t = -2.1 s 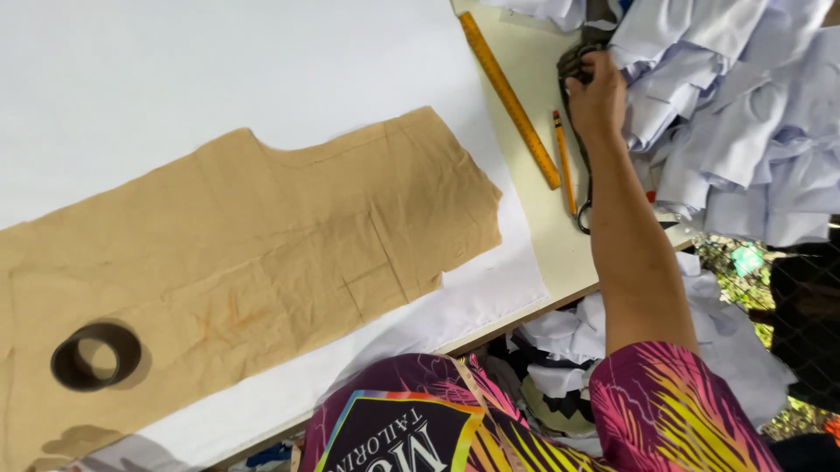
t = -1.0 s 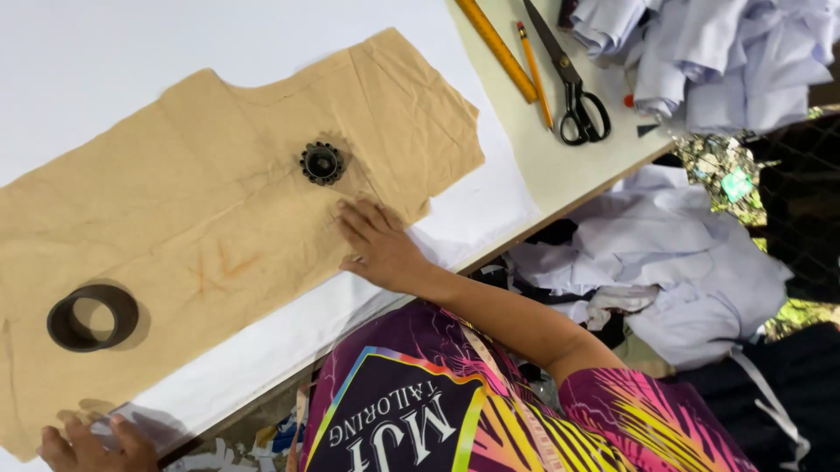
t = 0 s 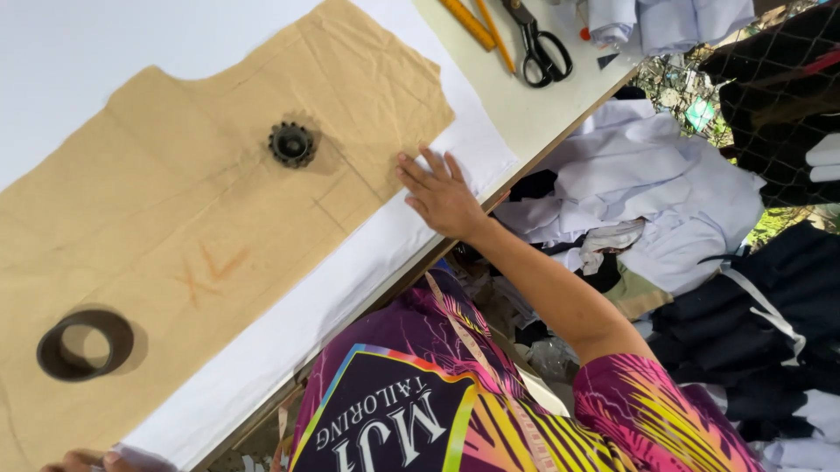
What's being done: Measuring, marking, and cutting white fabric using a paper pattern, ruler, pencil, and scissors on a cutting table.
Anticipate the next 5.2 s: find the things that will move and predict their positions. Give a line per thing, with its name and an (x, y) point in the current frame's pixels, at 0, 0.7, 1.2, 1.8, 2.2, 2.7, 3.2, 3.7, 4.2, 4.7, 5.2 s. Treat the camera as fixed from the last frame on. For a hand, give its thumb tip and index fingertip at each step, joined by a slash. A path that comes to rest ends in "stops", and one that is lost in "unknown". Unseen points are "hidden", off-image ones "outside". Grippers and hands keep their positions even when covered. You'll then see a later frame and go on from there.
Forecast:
black tailor's scissors: (522, 16) (522, 16) (522, 16) (520, 13) (522, 15) (542, 51) (565, 79) outside outside (545, 25) (579, 35)
yellow pencil: (495, 33) (495, 33) (495, 33) (495, 33) (495, 33) (495, 33) (495, 33) (495, 33) (477, 17) outside outside
left hand: (89, 439)/(78, 428) (407, 91)/(396, 53) (430, 92)/(415, 56) (415, 84)/(395, 56) (384, 206)/(381, 187) (414, 199)/(409, 178) (423, 199)/(413, 183) (459, 197)/(447, 186) (468, 201)/(453, 192) (476, 200)/(460, 194) (433, 193)/(419, 184)
right hand: (402, 199)/(393, 170) (531, 65)/(531, 43) (500, 40)/(496, 27) (547, 53)/(553, 24) (542, 69)/(547, 24) (572, 105)/(573, 65) (590, 124)/(589, 97) (520, 34)/(520, 15) (480, 32)/(479, 3) (572, 77)/(566, 32) (619, 73)/(599, 38)

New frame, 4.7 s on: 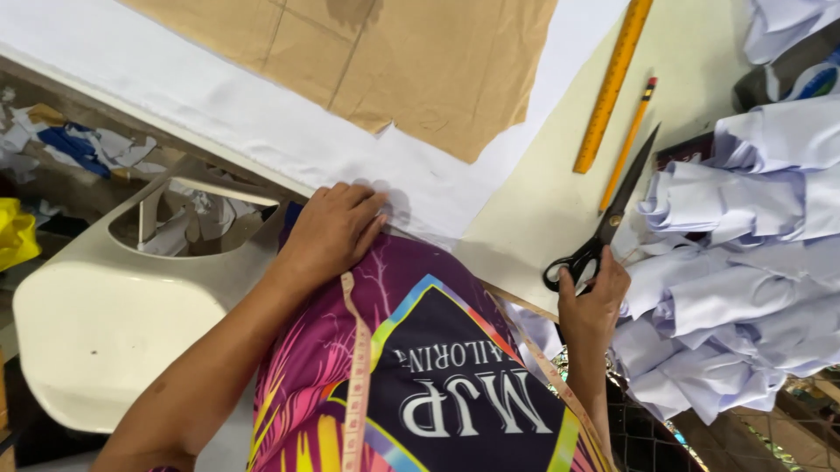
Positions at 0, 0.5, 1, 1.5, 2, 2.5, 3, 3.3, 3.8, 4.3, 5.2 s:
black tailor's scissors: (610, 223) (608, 265) (660, 163) stops
orange ruler: (612, 81) (612, 81) (612, 81) (612, 81) (564, 138) (383, 29) (388, 47) (418, 66) (418, 82) (419, 75) (438, 81)
yellow pencil: (627, 144) (627, 144) (627, 144) (603, 151) (549, 241) (494, 235) (405, 211) (395, 191) (398, 178) (457, 223) (437, 190)
left hand: (385, 220)/(387, 199) (373, 164)/(376, 141) (379, 167)/(380, 145) (371, 170)/(376, 149) (389, 193)/(402, 180) (347, 78)/(363, 24) (316, 123)/(385, 81) (359, 150)/(416, 93) (367, 153)/(421, 97) (366, 142)/(429, 88) (382, 116)/(461, 83)
right hand: (563, 273)/(608, 249) (579, 322)/(611, 286) (605, 217)/(650, 196) (578, 145)/(608, 140) (518, 230)/(524, 235) (494, 208)/(463, 200) (399, 204)/(413, 195) (383, 188)/(397, 178) (385, 175)/(396, 165) (450, 214)/(448, 211) (425, 178)/(424, 172)

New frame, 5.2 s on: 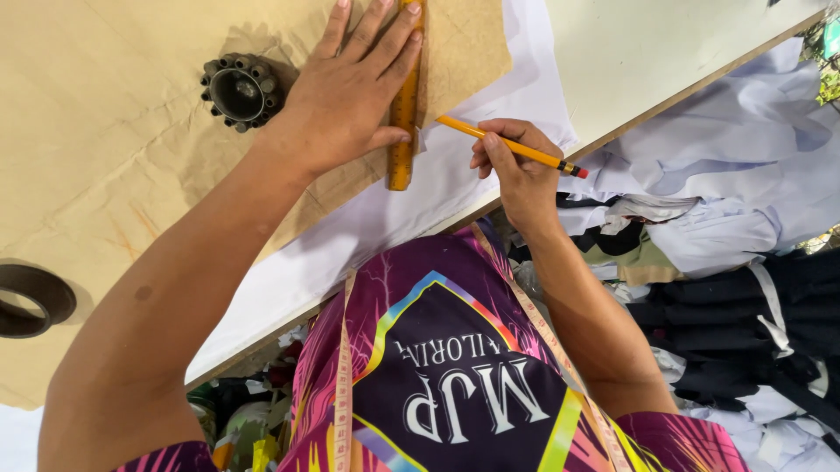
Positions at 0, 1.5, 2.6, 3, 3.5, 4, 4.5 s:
orange ruler: (408, 72) (421, 63) (458, 19) (456, 10) (355, 4) outside outside
yellow pencil: (512, 146) (548, 97) (675, 83) (682, 59) outside outside outside
left hand: (407, 138)/(419, 32) (395, 112)/(453, 18) (414, 101)/(473, 31) (440, 59)/(417, 33) (389, 66)/(339, 27) (432, 88)/outside (443, 49)/outside
right hand: (489, 134)/(482, 129) (511, 77)/(501, 86) (669, 66)/(672, 58) (683, 36)/(673, 41) outside outside outside

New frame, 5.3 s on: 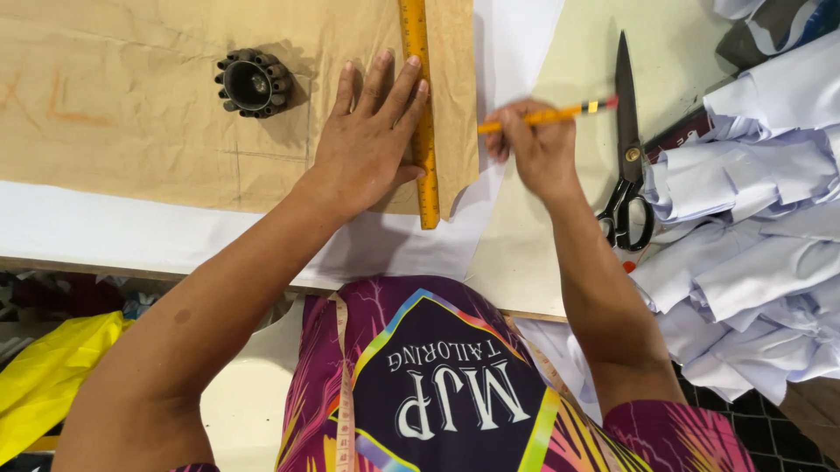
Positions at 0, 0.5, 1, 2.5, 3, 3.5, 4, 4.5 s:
orange ruler: (420, 98) (418, 89) (418, 87) (423, 86) (353, 28) (309, 17) outside outside
yellow pencil: (547, 115) outside outside (431, 164) (425, 123) outside outside outside
left hand: (421, 174)/(425, 81) (428, 170)/(427, 81) (424, 173)/(426, 82) (350, 256)/(349, 217) (276, 224)/(290, 194) (371, 114)/(376, 84) (402, 69)/(406, 13) (401, 63)/(407, 12)
right hand: (503, 108)/(489, 123) outside/(492, 5) outside (418, 175)/(446, 151) (411, 144)/(416, 125) outside outside outside

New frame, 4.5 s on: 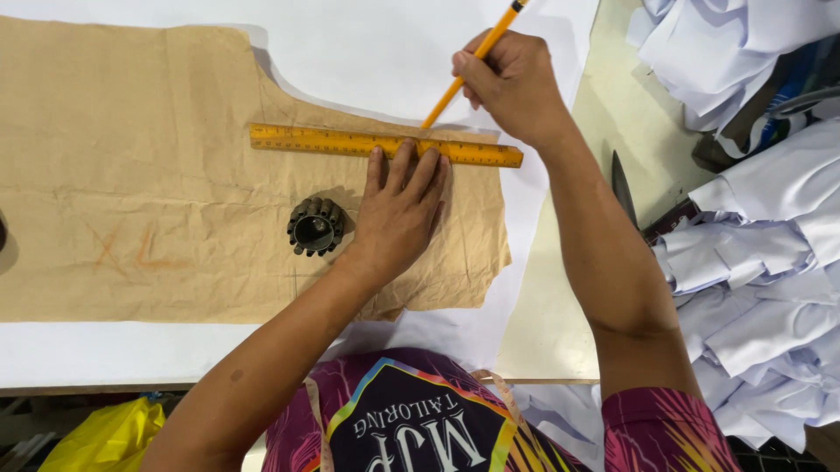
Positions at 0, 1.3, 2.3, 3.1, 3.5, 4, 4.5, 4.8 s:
orange ruler: (386, 146) (374, 145) (269, 110) (282, 100) (263, 78) (280, 75) (281, 73) (267, 64)
yellow pencil: (475, 60) (364, 44) (377, 34) (337, 30) (354, 29) (314, 6) outside outside
left hand: (441, 196)/(444, 159) (367, 198)/(342, 154) (270, 120)/(213, 84) (302, 130)/(218, 30) (290, 132)/(209, 40) (273, 132)/(221, 17) (254, 126)/(234, 2) (253, 100)/outside
right hand: (458, 56)/(457, 73) (341, 42)/(346, 62) (347, 36)/(351, 58) (312, 19)/(318, 41) (322, 29)/(325, 48) outside/(298, 4) outside/(295, 21) outside

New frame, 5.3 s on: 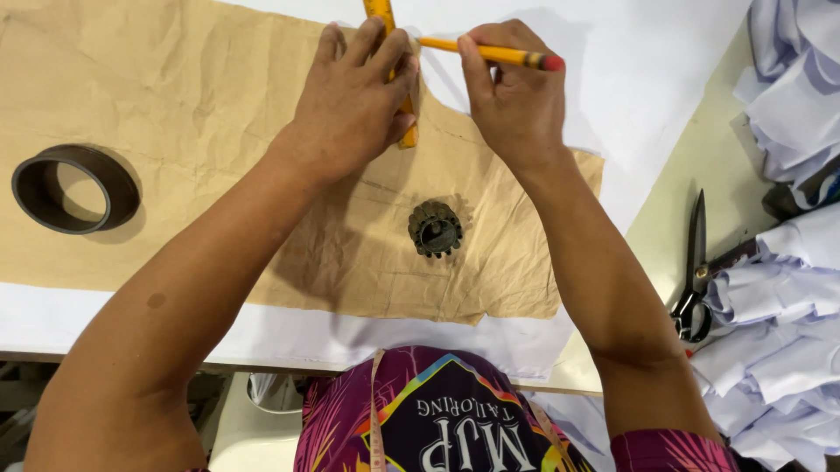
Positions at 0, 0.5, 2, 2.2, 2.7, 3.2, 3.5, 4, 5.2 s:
black tailor's scissors: (700, 274) (700, 274) (700, 274) (700, 274) (700, 274) (700, 267) (699, 268) (668, 396) (628, 347)
orange ruler: (391, 59) (368, 34) (65, 227) (154, 240) (581, 274) (678, 241) stops
yellow pencil: (490, 52) (653, 286) (642, 302) (620, 285) (651, 315) (673, 285) stops
left hand: (409, 115)/(404, 58) (383, 9)/outside (110, 266)/(75, 157) (160, 250)/(140, 239) (586, 326)/(584, 287) (535, 372)/(539, 349) (505, 372)/(509, 345) (503, 369)/(502, 345) (522, 382)/(521, 374)
right hand: (466, 38)/(468, 46) (638, 293)/(627, 287) (613, 304)/(622, 306) (603, 291)/(608, 290) (637, 325)/(646, 312) (682, 321)/(715, 305) (696, 335)/(724, 301) (685, 453)/(665, 414) (666, 392)/(646, 359)

